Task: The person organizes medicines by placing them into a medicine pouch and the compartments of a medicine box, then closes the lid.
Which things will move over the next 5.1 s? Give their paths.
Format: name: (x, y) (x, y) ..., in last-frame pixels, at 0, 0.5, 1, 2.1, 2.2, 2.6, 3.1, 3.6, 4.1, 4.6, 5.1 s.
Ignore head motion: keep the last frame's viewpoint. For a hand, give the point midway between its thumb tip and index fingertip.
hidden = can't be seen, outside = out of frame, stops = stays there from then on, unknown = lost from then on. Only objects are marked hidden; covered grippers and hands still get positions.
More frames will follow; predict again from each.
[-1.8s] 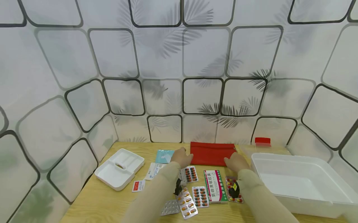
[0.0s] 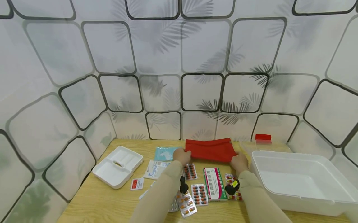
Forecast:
red zippered medicine pouch: (210, 151) (207, 150) (200, 145) (200, 151) (199, 153) (198, 154) (197, 156) (198, 159) (198, 158) (183, 161) (183, 158)
left hand: (189, 153) (183, 148) (174, 150) (172, 152) (171, 152) (168, 150) (165, 148) (168, 151) (185, 164) (200, 171) (199, 173)
right hand: (235, 155) (232, 153) (228, 150) (234, 148) (235, 148) (234, 150) (232, 150) (229, 152) (219, 160) (202, 168) (199, 171)

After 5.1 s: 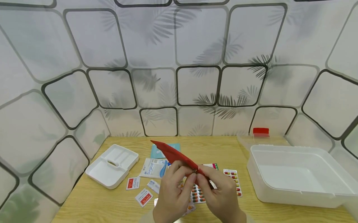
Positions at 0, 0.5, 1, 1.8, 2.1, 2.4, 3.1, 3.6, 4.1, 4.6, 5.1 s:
red zippered medicine pouch: (179, 158) (177, 160) (177, 164) (183, 171) (184, 171) (184, 171) (186, 171) (188, 171) (189, 169) stops
left hand: (196, 174) (194, 175) (194, 178) (193, 176) (191, 173) (191, 173) (186, 170) (181, 167) (178, 166) (176, 165) (174, 164)
right hand: (197, 172) (197, 171) (195, 171) (201, 171) (203, 167) (203, 165) (206, 161) (213, 157) (216, 156) (219, 155) (222, 154)

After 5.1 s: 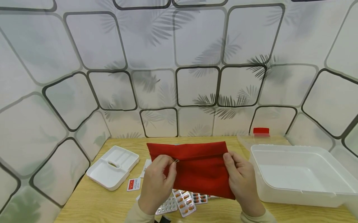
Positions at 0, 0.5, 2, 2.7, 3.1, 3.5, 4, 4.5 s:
red zippered medicine pouch: (191, 168) (193, 167) (198, 163) (199, 164) (195, 162) (185, 160) (193, 164) (195, 164)
left hand: (174, 165) (171, 163) (161, 150) (161, 153) (161, 153) (151, 150) (166, 156) (166, 161)
right hand: (221, 154) (225, 154) (235, 146) (234, 145) (228, 146) (219, 154) (218, 155) (224, 153)

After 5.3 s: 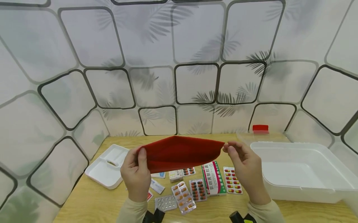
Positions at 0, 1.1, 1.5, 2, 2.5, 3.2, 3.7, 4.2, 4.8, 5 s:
red zippered medicine pouch: (180, 154) (175, 156) (175, 158) stops
blister pack of red and yellow capsules: (233, 180) (229, 178) (227, 177) (228, 177) (229, 179) (227, 178) (225, 178) (226, 175) (227, 148) (226, 138)
right hand: (228, 146) (230, 183) (230, 184) (236, 187) (239, 189) (237, 190) (235, 183) (235, 182) (236, 157) (236, 149)

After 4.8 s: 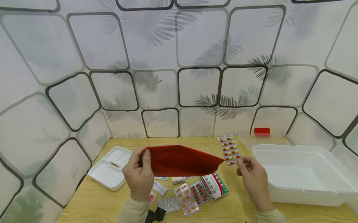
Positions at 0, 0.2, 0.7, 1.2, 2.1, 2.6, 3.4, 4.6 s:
red zippered medicine pouch: (181, 161) (180, 161) (185, 162) (185, 165) (188, 170) (189, 170) (164, 156) (166, 156)
blister pack of red and yellow capsules: (230, 149) (229, 139) (210, 150) (193, 170) (194, 182) hidden hidden hidden
left hand: (149, 148) (149, 148) (156, 150) (158, 151) (163, 155) (160, 153) (134, 146) (136, 146)
right hand: (238, 159) (238, 151) (225, 159) (208, 173) (203, 184) (205, 182) (232, 166) (219, 191)

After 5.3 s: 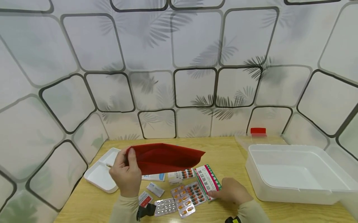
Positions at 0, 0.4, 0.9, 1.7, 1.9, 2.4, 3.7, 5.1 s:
red zippered medicine pouch: (164, 158) (164, 158) (164, 158) (164, 158) (165, 159) (169, 161) (175, 165) (183, 162)
white, green and pink medicine carton: (208, 181) (210, 181) (212, 173) (210, 171) (211, 169) (210, 152) (198, 148) (187, 167)
left hand: (133, 148) (132, 148) (133, 148) (134, 148) (136, 148) (138, 148) (146, 149) (156, 156)
right hand: (215, 192) (218, 189) (221, 179) (223, 171) (224, 168) (225, 157) (219, 155) (201, 168)

